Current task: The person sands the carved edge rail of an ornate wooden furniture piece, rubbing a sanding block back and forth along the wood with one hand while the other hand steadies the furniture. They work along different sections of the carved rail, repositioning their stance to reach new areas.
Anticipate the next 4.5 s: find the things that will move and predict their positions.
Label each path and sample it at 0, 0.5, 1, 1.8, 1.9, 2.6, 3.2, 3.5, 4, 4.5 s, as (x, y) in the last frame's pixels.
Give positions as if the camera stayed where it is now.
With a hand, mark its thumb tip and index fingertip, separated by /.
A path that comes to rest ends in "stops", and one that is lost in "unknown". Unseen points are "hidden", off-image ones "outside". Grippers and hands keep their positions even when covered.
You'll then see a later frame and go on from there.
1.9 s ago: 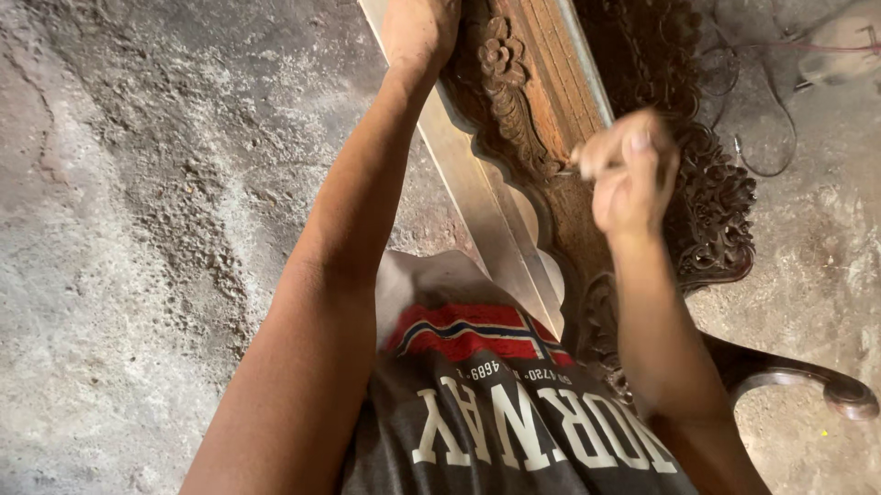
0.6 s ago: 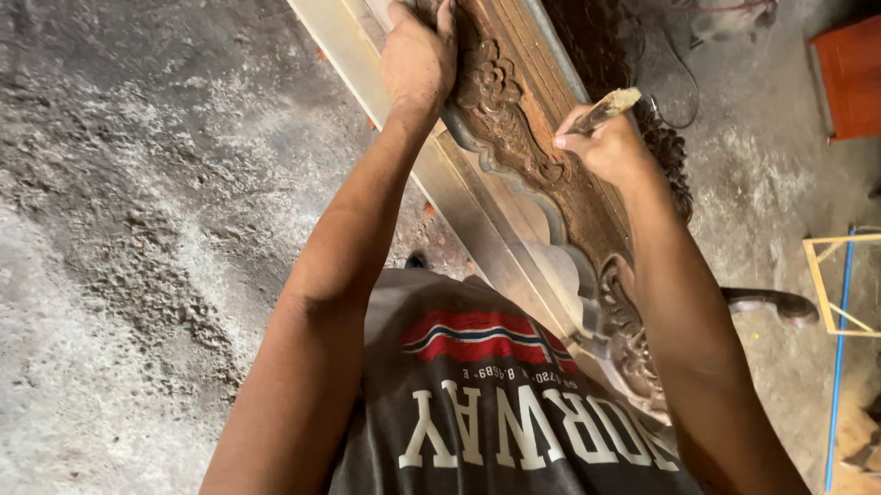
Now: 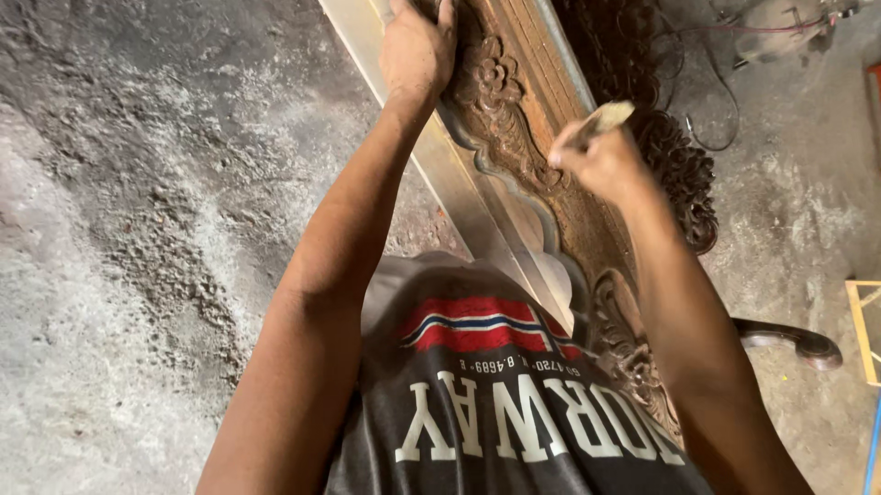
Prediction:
wooden-handled carving chisel: (592, 131) (578, 124) (577, 144) (563, 153) (588, 134) (581, 145) (517, 140) (504, 127) (621, 129) (611, 172)
left hand: outside/(407, 3) outside/(414, 7) outside/(411, 5) (456, 10)/(438, 31) (454, 9)/(438, 31) (454, 7)/(436, 34) (451, 7)/(436, 28) outside/(412, 9) outside/(424, 24) (453, 9)/(439, 21)
right hand: (553, 153)/(557, 151) (557, 159)/(561, 161) (559, 170)/(566, 168) (560, 178)/(568, 181) (567, 182)/(569, 189) (564, 180)/(567, 176) (573, 134)/(592, 115) (487, 145)/(501, 108) (613, 113)/(626, 109) (586, 160)/(597, 170)

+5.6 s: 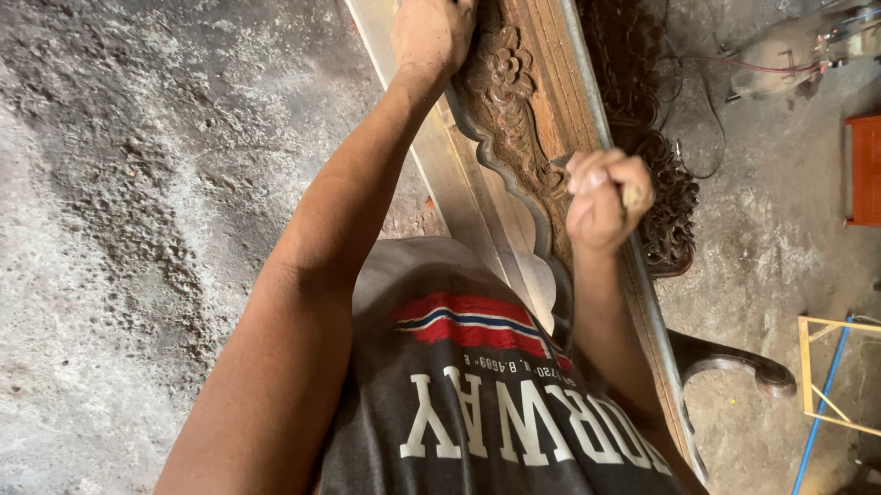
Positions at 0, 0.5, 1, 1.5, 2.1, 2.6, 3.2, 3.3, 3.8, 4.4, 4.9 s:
wooden-handled carving chisel: (606, 182) (607, 192) (600, 208) (611, 137) (584, 206) (566, 214) (478, 10) (491, 87) outside outside outside
left hand: outside/(451, 6) outside outside outside (453, 21)/outside (529, 220)/(548, 192) (462, 34)/(474, 6) (478, 49)/(482, 24) outside outside outside
right hand: (596, 180)/(599, 193) (592, 174)/(592, 185) (580, 180)/(586, 193) (596, 141)/(602, 145) (568, 176)/(573, 184) (537, 199)/(561, 199) (576, 136)/(601, 141) (572, 138)/(599, 147) (571, 137)/(591, 148) stops

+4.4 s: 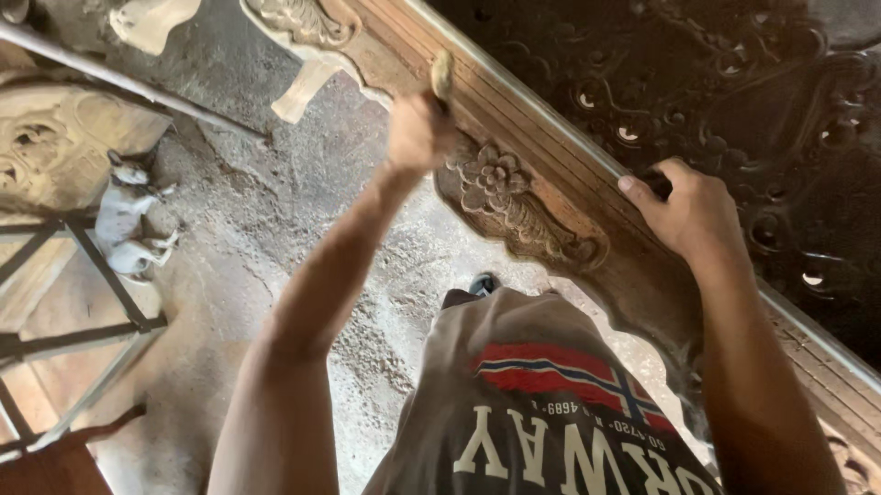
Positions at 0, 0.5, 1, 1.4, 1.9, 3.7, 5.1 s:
wooden-handled carving chisel: (442, 96) (422, 86) (412, 88) (435, 144) (418, 103) (320, 129) (500, 212)
left hand: (455, 104)/(457, 120) (449, 91)/(450, 111) (436, 89)/(432, 107) (423, 128)/(430, 132) (423, 112)/(426, 113) (334, 146)/(327, 109) (468, 12)/outside
right hand: (620, 183)/(659, 172) (625, 183)/(659, 173) (629, 183)/(660, 175) (634, 188)/(669, 179) (631, 185)/(670, 174) (558, 182)/(577, 165) (499, 216)/(497, 215)

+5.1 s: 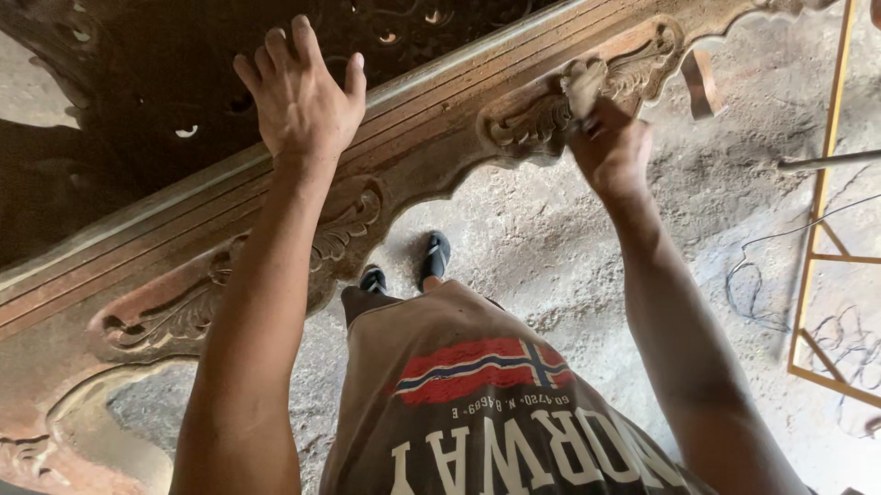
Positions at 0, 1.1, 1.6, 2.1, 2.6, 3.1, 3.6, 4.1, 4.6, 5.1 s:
wooden-handled carving chisel: (584, 99) (612, 98) (622, 92) (643, 91) (628, 72) (608, 87) (574, 74) (519, 125) (587, 46) (531, 68)
left hand: (352, 56)/(293, 16) (333, 52)/(289, 45) (330, 52)/(288, 51) (329, 52)/(291, 57) (330, 54)/(291, 57) (331, 52)/(294, 58) (330, 50)/(291, 53) (330, 48)/(291, 49) (331, 47)/(291, 47) (332, 49)/(294, 56)
right hand: (587, 102)/(587, 102) (604, 103)/(605, 105) (587, 107)/(585, 114) (591, 114)/(594, 115) (584, 108)/(581, 110) (583, 106)/(581, 112) (535, 110)/(531, 107) (525, 103)/(520, 108) (541, 66)/(540, 81) (505, 76)/(503, 75)

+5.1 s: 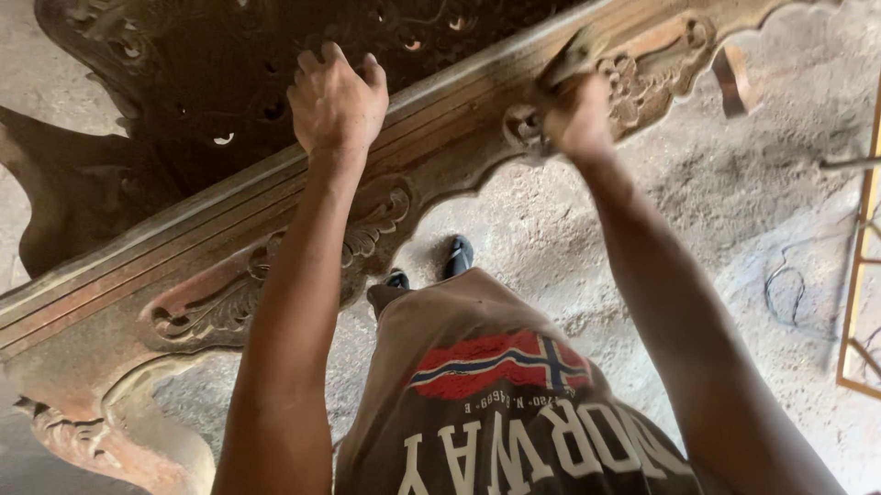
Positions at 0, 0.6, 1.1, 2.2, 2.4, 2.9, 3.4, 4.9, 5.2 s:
wooden-handled carving chisel: (562, 69) (566, 80) (654, 41) (628, 45) (615, 53) (549, 98) (572, 69) (578, 73) (588, 79)
right hand: (535, 77)/(533, 76) (543, 72)/(542, 74) (602, 54)/(609, 45) (563, 73)/(569, 78) (565, 67)/(567, 74) (548, 80)/(547, 82) (541, 66)/(545, 83) (530, 98)/(529, 101) (566, 71)/(573, 71)

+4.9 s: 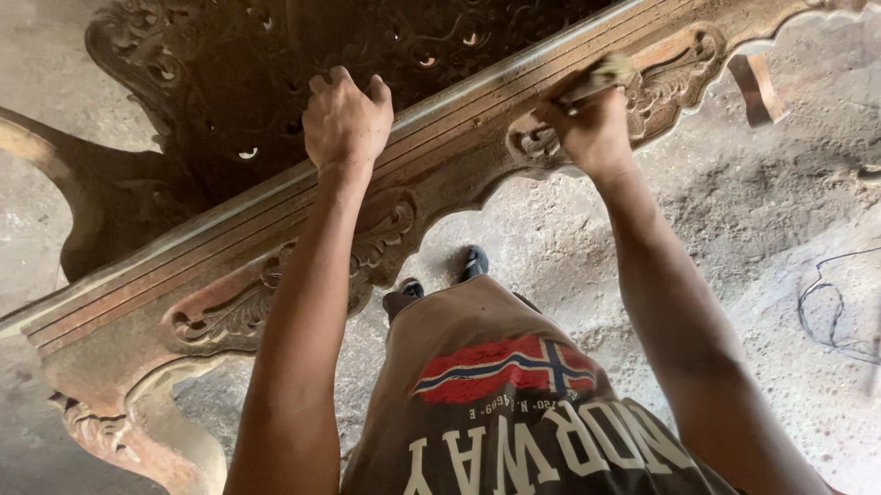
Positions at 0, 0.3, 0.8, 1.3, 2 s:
wooden-handled carving chisel: (585, 87) (594, 93) (590, 96) (562, 126) (571, 118)
left hand: (375, 78)/(340, 89) (377, 76)/(345, 91) (370, 68)/(337, 77) (340, 75)/(322, 85) (335, 88)/(313, 75)
right hand: (537, 111)/(536, 114) (571, 84)/(578, 85) (567, 99)/(574, 124) (569, 114)/(567, 118) (574, 121)/(589, 129)

